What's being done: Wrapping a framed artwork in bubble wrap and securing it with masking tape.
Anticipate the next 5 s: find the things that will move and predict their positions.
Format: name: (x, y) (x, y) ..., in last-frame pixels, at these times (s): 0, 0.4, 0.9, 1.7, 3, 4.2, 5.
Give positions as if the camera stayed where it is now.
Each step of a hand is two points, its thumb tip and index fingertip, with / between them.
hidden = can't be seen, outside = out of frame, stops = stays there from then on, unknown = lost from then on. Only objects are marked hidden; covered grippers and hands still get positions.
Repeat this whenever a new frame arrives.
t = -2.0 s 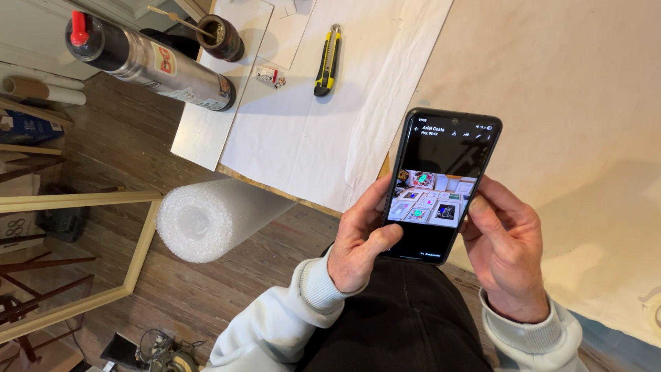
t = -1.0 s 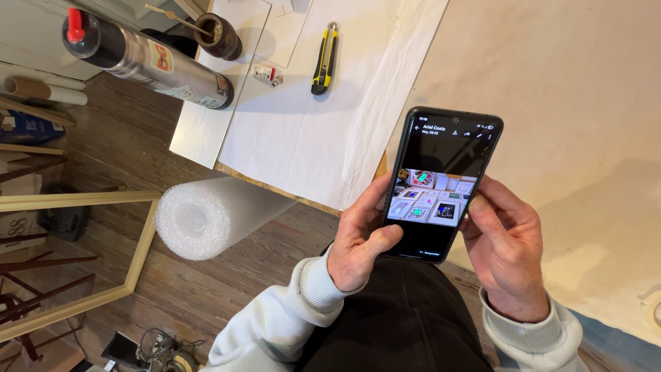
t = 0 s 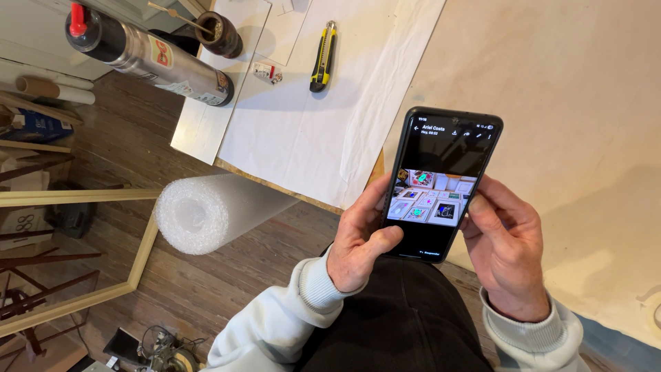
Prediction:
black smartphone: (441, 185) (442, 184) (440, 186) (392, 192) hidden (315, 170) (277, 128)
light wood framed print of grey ovals: hidden hidden hidden hidden outside outside (542, 115)
left hand: (395, 233)/(398, 171) (398, 234)/(399, 171) (399, 236)/(399, 172) (374, 211)/(373, 174) unknown
right hand: (480, 203)/(471, 172) (481, 202)/(472, 172) (480, 204)/(472, 172) (433, 200)/(423, 179) unknown

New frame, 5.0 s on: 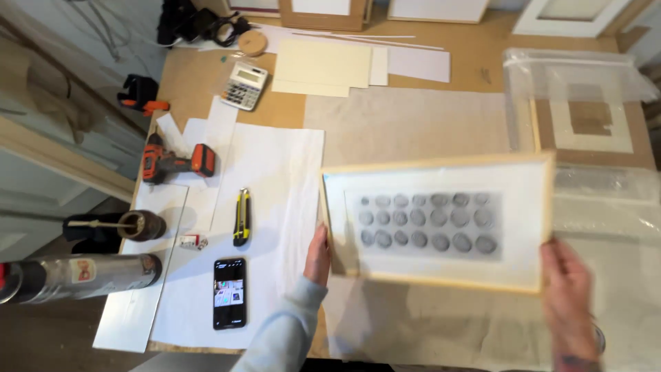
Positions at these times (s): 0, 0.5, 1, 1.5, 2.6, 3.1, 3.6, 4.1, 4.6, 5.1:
light wood framed print of grey ovals: (434, 223) (402, 278) (412, 276) (411, 271) (410, 244) stops
bubble-wrapped brown frame package: (584, 129) (584, 129) (584, 129) (584, 129) (584, 129) outside outside outside outside outside
left hand: (320, 229)/(333, 217) (330, 271)/(325, 266) (347, 279)/(332, 264) (351, 280)/(334, 260) (518, 178)/(498, 170) (580, 149)/(538, 137) (550, 142)/(530, 155) (605, 135)/(579, 144) outside/(638, 195) outside
right hand: (546, 251)/(543, 237) (492, 296)/(487, 292) (499, 299)/(494, 297) (496, 293)/(493, 289) outside outside outside outside outside outside

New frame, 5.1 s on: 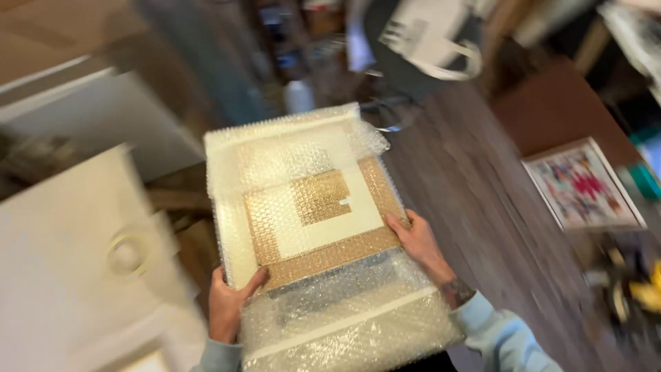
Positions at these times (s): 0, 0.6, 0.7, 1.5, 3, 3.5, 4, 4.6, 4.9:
bubble-wrapped brown frame package: (322, 238) (442, 265) (420, 241) (383, 243) (432, 233) (483, 269) hidden hidden hidden
roll of masking tape: (127, 253) (127, 253) (127, 253) (127, 253) (127, 253) (127, 253) (127, 253) (127, 253) (112, 175)
left hand: (264, 270)/(236, 264) (379, 292)/(375, 301) (370, 264)/(376, 276) (369, 281)/(381, 274) (424, 288)/(433, 296) (394, 367)/(385, 362) (416, 349)/(401, 348) outside outside
right hand: (388, 216)/(396, 213) (466, 215)/(480, 202) (436, 190)/(443, 174) (365, 191)/(361, 194) (435, 189)/(428, 188) (473, 266)/(467, 262) (434, 252)/(427, 251) (193, 220)/(167, 209) (149, 181)/(131, 171)

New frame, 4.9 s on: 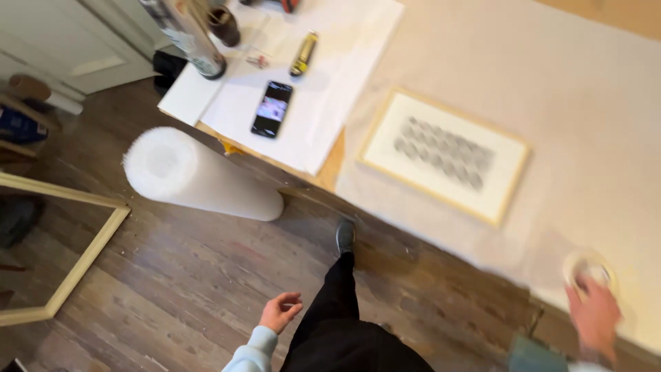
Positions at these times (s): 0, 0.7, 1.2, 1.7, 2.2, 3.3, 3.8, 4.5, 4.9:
light wood framed print of grey ovals: (444, 155) (444, 155) (444, 155) (440, 144) (441, 113) (509, 17) hidden hidden hidden
roll of masking tape: (590, 275) outside outside stops
roll of bubble wrap: (201, 178) (201, 178) (201, 178) (201, 178) (201, 178) (201, 178) (201, 178) (195, 163) (239, 232)
left hand: (300, 305)/(299, 294) (266, 255)/(259, 250) (284, 138)/(277, 126) (384, 119)/(368, 98) (390, 101)/(371, 77) (446, 25)/(436, 11) (285, 86)/(286, 76) (176, 178)/(157, 157) (154, 238)/(161, 219)
right hand: (569, 290)/(581, 283) outside (358, 4)/outside (503, 167)/(505, 175) (493, 131)/(505, 134) (558, 49)/(558, 61) unknown

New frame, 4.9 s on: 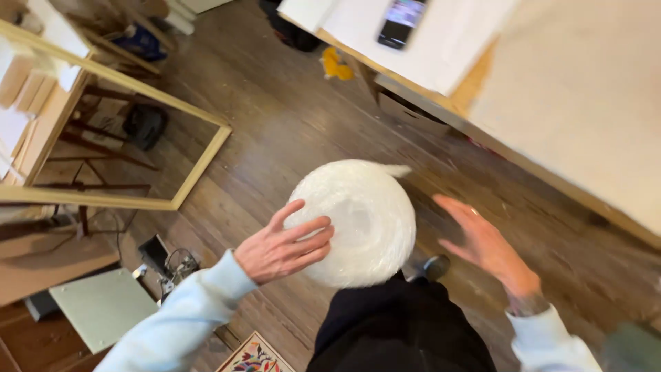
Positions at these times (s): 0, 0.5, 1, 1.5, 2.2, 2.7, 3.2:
roll of bubble wrap: (353, 224) (497, 332) (525, 227) (573, 209) outside outside outside
left hand: (298, 250)/(310, 233) outside (496, 293)/(493, 238) (506, 227)/(506, 206) outside outside outside
right hand: (438, 247)/(436, 199) (521, 370)/(572, 309) outside outside outside outside outside

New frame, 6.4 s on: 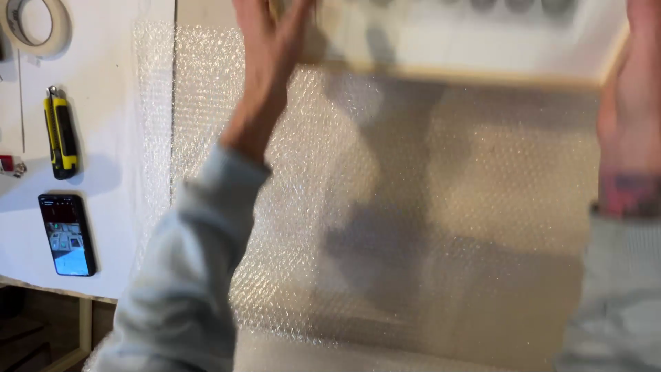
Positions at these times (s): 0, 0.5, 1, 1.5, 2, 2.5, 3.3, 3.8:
light wood framed print of grey ovals: (465, 31) (433, 214) (426, 228) (429, 237) (427, 228) (417, 237) (395, 234) (395, 234)
left hand: (322, 30)/outside (321, 222)/(288, 185) (322, 229)/(290, 195) (317, 237)/(290, 204) (314, 238)/(292, 207) (304, 247)/(285, 223) (293, 100)/(291, 92) (283, 192)/(285, 188)
right hand: (642, 35)/(626, 12) (546, 241)/(562, 206) (524, 252)/(542, 221) (532, 263)/(552, 235) (519, 257)/(546, 233) (521, 268)/(543, 242) (574, 121)/(588, 122) (526, 220)/(511, 206)

